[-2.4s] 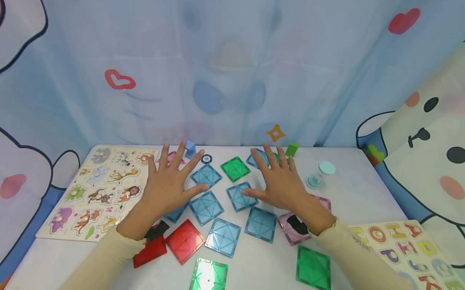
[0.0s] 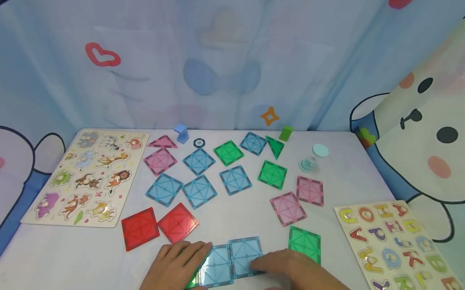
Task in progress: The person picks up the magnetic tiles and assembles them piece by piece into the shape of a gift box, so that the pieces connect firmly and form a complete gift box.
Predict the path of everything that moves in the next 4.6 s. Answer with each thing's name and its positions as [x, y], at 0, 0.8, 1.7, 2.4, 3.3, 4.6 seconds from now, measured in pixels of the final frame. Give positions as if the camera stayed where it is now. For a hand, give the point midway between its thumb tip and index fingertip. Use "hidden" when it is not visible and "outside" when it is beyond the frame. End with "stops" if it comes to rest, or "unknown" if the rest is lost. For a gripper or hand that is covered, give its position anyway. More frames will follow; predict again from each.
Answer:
blue square magnetic tile: [247, 257] [247, 266] stops
green square magnetic tile: [304, 246] [278, 268] stops
pink square magnetic tile: [288, 209] [288, 209] [271, 228] stops
red square magnetic tile: [178, 223] [178, 223] [178, 223] [220, 224] [244, 230] [244, 230]
red square magnetic tile: [140, 229] [140, 229] [140, 229] [140, 229] [143, 225] [214, 231]
left hand: [219, 266] [217, 264] [213, 255] [239, 253] [173, 247] [209, 215]

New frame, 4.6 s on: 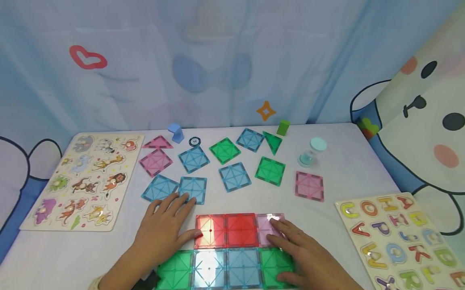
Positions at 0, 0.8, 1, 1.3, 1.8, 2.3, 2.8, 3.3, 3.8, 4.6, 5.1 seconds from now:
blue square magnetic tile: [210, 268] [210, 268] [210, 268] [210, 268] [210, 268] [210, 268] [210, 268] [210, 268] [209, 269] [211, 259] [210, 245]
blue square magnetic tile: [244, 267] [244, 267] [244, 267] [244, 267] [244, 267] [244, 267] [244, 267] [244, 267] [243, 268] [242, 257] [242, 241]
green square magnetic tile: [278, 267] [278, 267] [278, 267] [278, 267] [278, 267] [278, 267] [278, 267] [278, 267] [278, 269] [275, 257] [273, 241]
pink square magnetic tile: [271, 230] [271, 230] [271, 230] [271, 230] [271, 230] [271, 230] [271, 230] [271, 230] [271, 226] [270, 221] [267, 208]
red square magnetic tile: [241, 230] [241, 230] [241, 230] [241, 230] [241, 230] [241, 230] [241, 230] [241, 230] [240, 230] [241, 220] [239, 209]
red square magnetic tile: [210, 231] [210, 231] [210, 231] [210, 231] [210, 231] [210, 231] [210, 231] [210, 231] [210, 231] [210, 222] [209, 210]
blue square magnetic tile: [192, 190] [178, 232] [177, 235] [177, 235] [177, 235] [177, 235] [177, 235] [177, 235] [180, 241] [175, 223] [176, 211]
blue square magnetic tile: [160, 189] [148, 230] [149, 234] [148, 232] [145, 211] [197, 193] [211, 200] [211, 200] [210, 200] [211, 193] [209, 183]
blue square magnetic tile: [235, 176] [235, 176] [235, 176] [235, 176] [235, 176] [235, 176] [235, 176] [233, 176] [238, 198] [239, 192] [236, 182]
green square magnetic tile: [270, 171] [270, 171] [270, 171] [270, 171] [270, 171] [270, 171] [270, 171] [270, 171] [270, 171] [268, 167] [247, 285]
left hand: [204, 216] [184, 246] [170, 234] [179, 244] [176, 215] [216, 198] [215, 225] [204, 233] [204, 234] [224, 263] [221, 243]
right hand: [275, 257] [274, 257] [273, 256] [271, 256] [273, 256] [273, 256] [273, 253] [241, 202] [241, 220] [271, 172] outside

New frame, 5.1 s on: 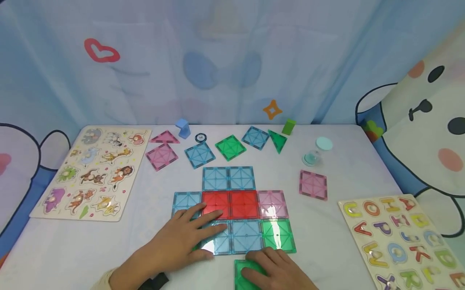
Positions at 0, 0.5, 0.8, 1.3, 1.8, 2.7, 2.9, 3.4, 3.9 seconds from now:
green square magnetic tile: [278, 236] [279, 233] [279, 233] [279, 233] [279, 233] [277, 236] [279, 234] [267, 234] [268, 235]
pink square magnetic tile: [272, 204] [273, 205] [273, 205] [273, 205] [273, 205] [272, 204] [271, 201] [261, 196] [262, 197]
blue square magnetic tile: [200, 155] [202, 155] [203, 154] [211, 212] [218, 271] stops
left hand: [226, 237] [208, 167] [209, 158] [217, 210] [227, 277] [226, 258] [226, 258] [226, 236] [239, 176]
right hand: [249, 288] [251, 270] [251, 269] [252, 269] [251, 269] [288, 215] [292, 206] [270, 207] [270, 205]

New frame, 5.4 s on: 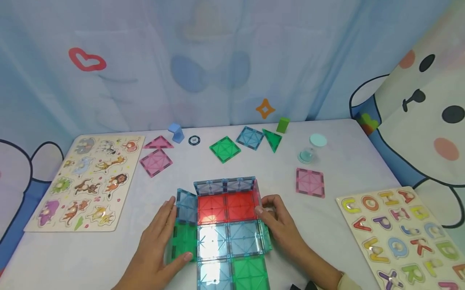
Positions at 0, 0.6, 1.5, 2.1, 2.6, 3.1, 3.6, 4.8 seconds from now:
green square magnetic tile: [250, 274] [250, 274] [250, 254] stops
blue square magnetic tile: [214, 275] [214, 269] [213, 259] stops
pink square magnetic tile: [310, 182] [310, 182] [310, 182] [302, 188] [239, 195] stops
green square magnetic tile: [225, 149] [225, 149] [225, 149] [225, 149] [225, 149] [225, 149] [224, 150] [208, 198]
left hand: [192, 228] [246, 278] [232, 248] [209, 240] [209, 241] [191, 220] [227, 150] [198, 177]
right hand: [265, 204] [264, 204] [272, 199] [308, 188] [247, 200] [265, 202] [264, 228] [264, 227]

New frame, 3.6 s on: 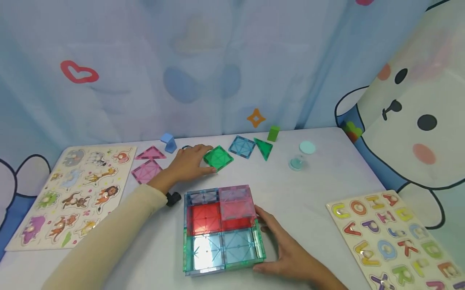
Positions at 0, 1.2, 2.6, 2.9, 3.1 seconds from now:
green square magnetic tile: [218, 158] [203, 207] stops
pink square magnetic tile: [147, 172] [147, 172] [206, 244] stops
left hand: [221, 159] [193, 185] [212, 248] [183, 187] [186, 179]

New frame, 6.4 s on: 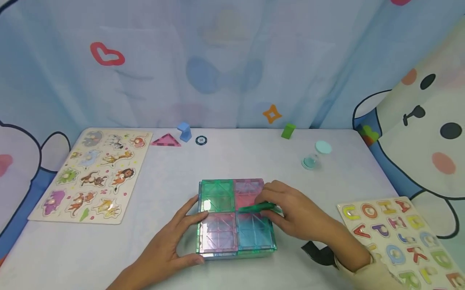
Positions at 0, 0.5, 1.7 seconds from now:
pink triangular magnetic tile: [166, 141] [166, 141] [166, 153]
left hand: [212, 236] [208, 231] [173, 150]
right hand: [266, 210] [264, 210] [276, 225]

